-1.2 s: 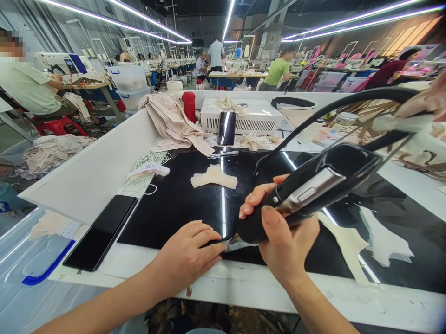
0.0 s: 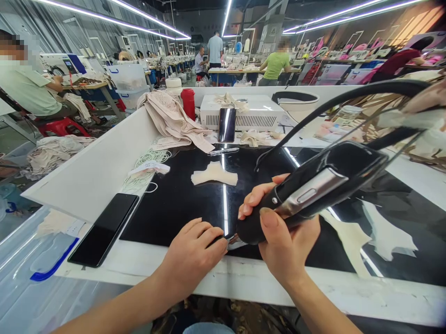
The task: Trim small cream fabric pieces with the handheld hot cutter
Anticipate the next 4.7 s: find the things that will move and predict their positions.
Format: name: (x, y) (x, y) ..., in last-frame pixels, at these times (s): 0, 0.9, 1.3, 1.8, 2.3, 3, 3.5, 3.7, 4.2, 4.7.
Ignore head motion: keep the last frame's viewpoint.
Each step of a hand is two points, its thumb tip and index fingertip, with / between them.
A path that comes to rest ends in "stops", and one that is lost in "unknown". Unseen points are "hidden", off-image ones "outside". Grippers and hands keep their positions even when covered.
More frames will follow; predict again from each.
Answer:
black handheld hot cutter: (314, 189) (306, 187) (322, 192) (315, 201) (330, 202) (361, 185) (334, 173) (333, 173) (341, 182) (337, 197)
left hand: (225, 245)/(226, 244) (216, 258)/(226, 250) (215, 258)/(225, 251) (218, 255)/(226, 249) (222, 239)/(231, 238) (237, 251)/(254, 225) (244, 258)/(254, 222) (246, 261)/(254, 222) (245, 264)/(255, 223) (244, 266)/(256, 223)
right hand: (260, 206)/(276, 185) (252, 205)/(267, 188) (262, 207)/(278, 184) (257, 215)/(273, 193) (291, 202)/(304, 184) (303, 192)/(320, 173) (285, 180)/(303, 165) (284, 180)/(303, 166) (285, 191)/(302, 174) (286, 208)/(298, 184)

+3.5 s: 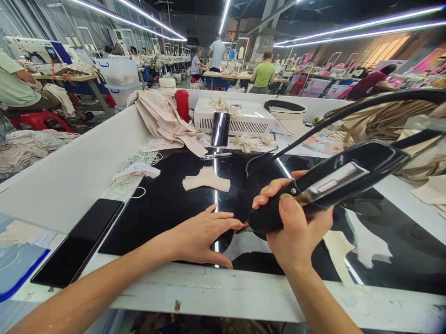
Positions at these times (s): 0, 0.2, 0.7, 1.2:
black handheld hot cutter: (328, 186) (327, 186) (335, 196) (333, 212)
right hand: (279, 191)/(296, 176) (278, 191)/(296, 177) (279, 203)/(295, 185) (282, 222)/(293, 196)

